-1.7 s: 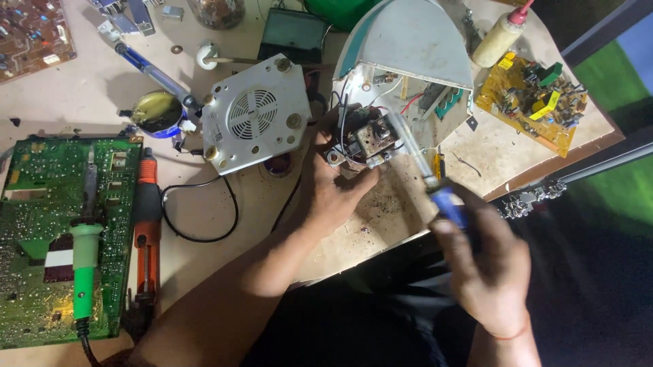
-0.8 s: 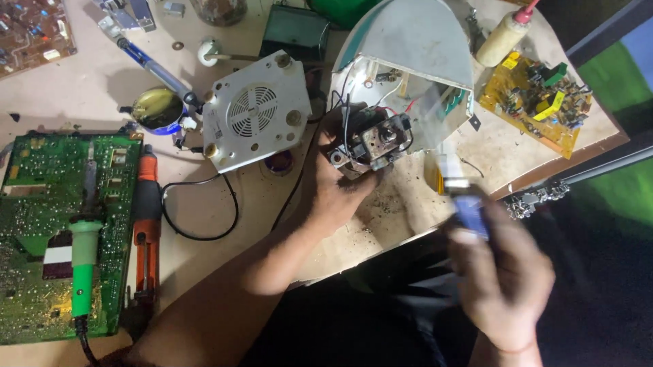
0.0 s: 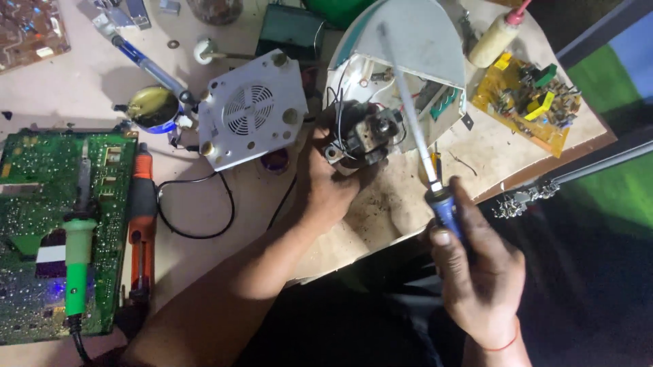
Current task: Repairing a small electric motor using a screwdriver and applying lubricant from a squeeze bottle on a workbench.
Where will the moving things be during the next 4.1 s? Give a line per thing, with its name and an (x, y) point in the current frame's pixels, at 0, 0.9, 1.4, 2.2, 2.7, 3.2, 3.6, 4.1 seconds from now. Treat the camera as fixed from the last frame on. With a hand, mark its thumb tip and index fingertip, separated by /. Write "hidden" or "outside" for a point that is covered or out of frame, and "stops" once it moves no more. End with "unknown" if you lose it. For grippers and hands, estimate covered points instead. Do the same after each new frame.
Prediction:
small electric motor: (365, 137) (365, 136) (375, 131) (371, 140) (382, 150) (389, 156) (392, 159) (400, 152)
long blue-handled screwdriver: (435, 186) (413, 183) (525, 225) (504, 165) (474, 152) (457, 140) (462, 137) (482, 134)
left hand: (376, 168)/(340, 119) (383, 167)/(349, 131) (365, 135)/(352, 100) (383, 168)/(347, 110) (378, 172)/(370, 122) (372, 177)/(386, 131) (370, 175)/(392, 133) (394, 182)/(367, 111)
right hand: (440, 235)/(459, 186) (420, 225)/(437, 179) (501, 255)/(494, 230) (424, 216)/(463, 201) (399, 194)/(436, 159) (385, 185)/(433, 158) (393, 182)/(430, 175) (422, 174)/(441, 165)

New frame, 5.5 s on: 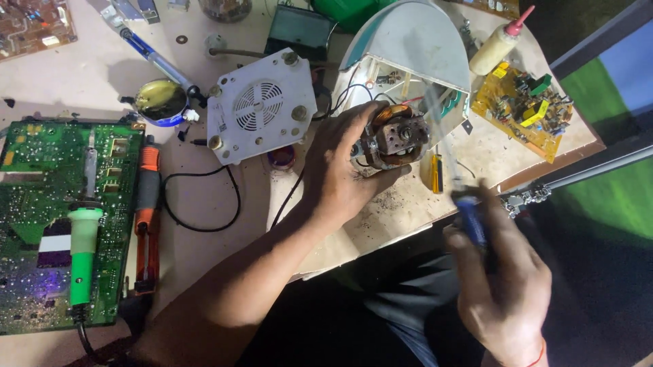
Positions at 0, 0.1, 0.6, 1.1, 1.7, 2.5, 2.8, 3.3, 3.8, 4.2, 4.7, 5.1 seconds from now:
small electric motor: (395, 138) (395, 133) (396, 136) (395, 137) (397, 140) (387, 141) (390, 150) (401, 167) (400, 169) (397, 167) (397, 168) (392, 163)
long blue-handled screwdriver: (460, 190) (531, 199) (458, 189) (488, 209) (430, 200) (518, 134) (477, 126) (466, 129) stops
squeeze bottle with red nozzle: (496, 48) (496, 48) (496, 48) (496, 48) (496, 48) (496, 48) (496, 48) (496, 48) (493, 48) (574, 59) (490, 166) (480, 161)
left hand: (404, 170)/(373, 109) (361, 175)/(363, 115) (402, 173)/(373, 111) (403, 171)/(371, 120) (398, 178)/(377, 112) (394, 176)/(355, 122) (395, 184)/(368, 124) (407, 188)/(388, 133) (406, 197)/(394, 138) (400, 195)/(386, 136) (401, 197)/(383, 136) (399, 195)/(372, 136)
right hand: (456, 235)/(484, 185) (497, 244)/(553, 193) (452, 240)/(483, 194) (471, 256)/(492, 221) (430, 244)/(454, 196) (505, 166)/(513, 151) (472, 156)/(483, 136) (512, 69)/(541, 46) (481, 47)/(505, 42) (564, 73)/(607, 39) (462, 183)/(496, 151) (460, 170)/(482, 140)

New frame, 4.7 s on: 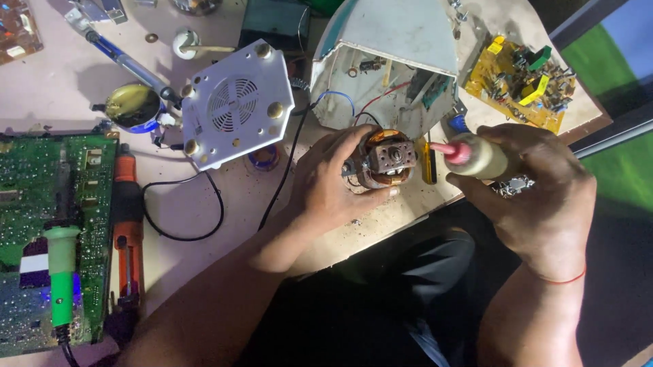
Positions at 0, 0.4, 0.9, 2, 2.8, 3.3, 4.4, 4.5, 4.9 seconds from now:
small electric motor: (385, 160) (380, 155) (380, 155) (380, 154) stops
squeeze bottle with red nozzle: (477, 157) (467, 151) (466, 147) (468, 140) (519, 120) (528, 48) (482, 31) stops
left hand: (391, 191)/(368, 128) (389, 189)/(358, 127) (391, 188)/(358, 124) (390, 186)/(359, 122) (388, 180)/(356, 123) (391, 179)/(369, 126) (394, 180)/(372, 126) (390, 180)/(368, 124) (389, 181)/(358, 126)
right hand: (452, 173)/(486, 138) (449, 160)/(470, 127) (465, 156)/(462, 128) (465, 141)/(461, 124) (488, 139)/(532, 94) (519, 46)/(537, 31) (491, 28)/(524, 4) (497, 39)/(513, 28) (464, 130)/(476, 119)

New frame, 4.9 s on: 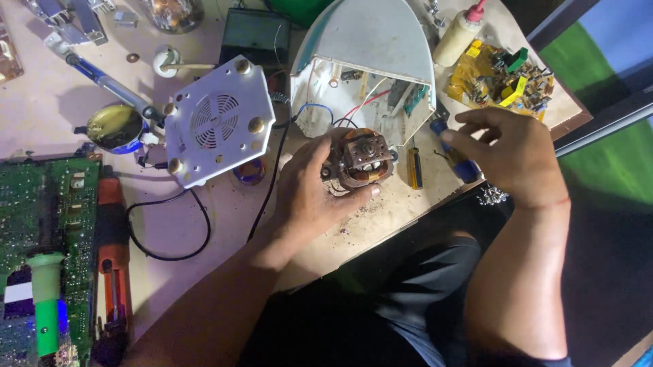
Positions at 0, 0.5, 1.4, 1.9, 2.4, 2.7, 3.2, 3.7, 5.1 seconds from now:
long blue-handled screwdriver: (436, 120) (436, 120) (436, 120) (436, 120) (437, 119) (489, 112) (522, 78) (470, 91) (456, 94)
left hand: (376, 190)/(342, 136) (373, 189)/(334, 132) (373, 187)/(346, 134) (374, 192)/(345, 135) (375, 190)/(344, 132) (374, 190)/(344, 132) (379, 193)/(341, 139) (380, 200)/(347, 146) (380, 192)/(355, 139)
right hand: (447, 135)/(458, 123) (400, 169)/(419, 137) (401, 180)/(422, 140) (449, 155)/(465, 133) (441, 145)/(453, 127) (494, 145)/(482, 140) (457, 118)/(518, 65) (423, 119)/(472, 80) (412, 128)/(456, 84)

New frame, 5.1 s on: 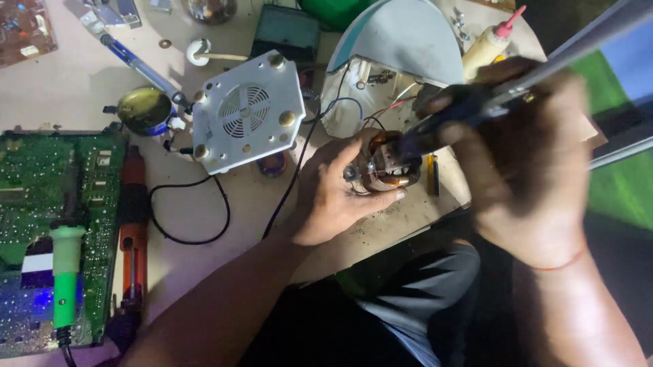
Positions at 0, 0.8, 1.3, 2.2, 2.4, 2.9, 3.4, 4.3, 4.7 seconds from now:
long blue-handled screwdriver: (498, 100) (604, 73) (597, 72) (589, 68) (516, 87) (611, 66) (568, 61) (516, 73) (485, 82)
left hand: (399, 194)/(378, 140) (398, 192)/(365, 141) (395, 196)/(360, 151) (402, 194)/(375, 154) (398, 196)/(371, 162) (398, 196)/(374, 149) (398, 196)/(373, 156) (396, 195)/(371, 159) (396, 194)/(368, 165)
right hand: (446, 131)/(498, 90) (536, 96)/(587, 50) (535, 93)/(580, 44) (508, 93)/(577, 40) (454, 117)/(513, 83) (578, 82)/(548, 55) (502, 90)/(555, 43) (453, 106)/(492, 64) (431, 117)/(464, 84)

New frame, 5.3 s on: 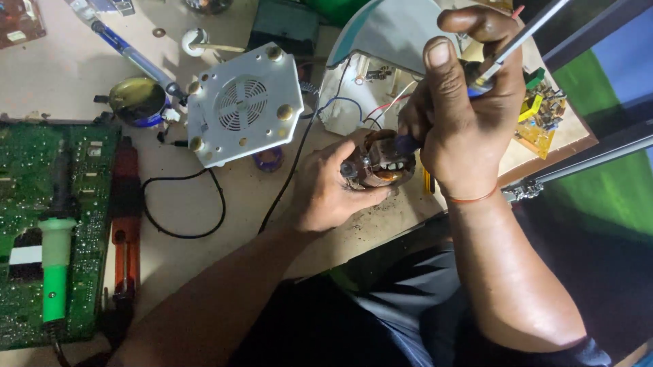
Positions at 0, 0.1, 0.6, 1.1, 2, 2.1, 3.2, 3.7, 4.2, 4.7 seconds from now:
long blue-handled screwdriver: (484, 80) (475, 78) (471, 77) (474, 76) (469, 74) (465, 73) (472, 83) (472, 89) (481, 89) (525, 84)
left hand: (388, 188)/(373, 147) (389, 188)/(369, 148) (390, 190)/(377, 142) (395, 188)/(377, 144) (396, 184)/(363, 157) (396, 183)/(370, 147) (389, 187)/(375, 143) (388, 192)/(373, 152) (390, 193)/(377, 141) (393, 194)/(375, 145)
right hand: (439, 43)/(450, 35) (428, 44)/(438, 36) (422, 50)/(430, 42) (427, 51)/(433, 42) (427, 49)/(435, 46) (426, 48)/(435, 47) (429, 55)/(453, 51) (423, 60)/(431, 54) (433, 65)/(443, 57) (465, 59)/(509, 43)

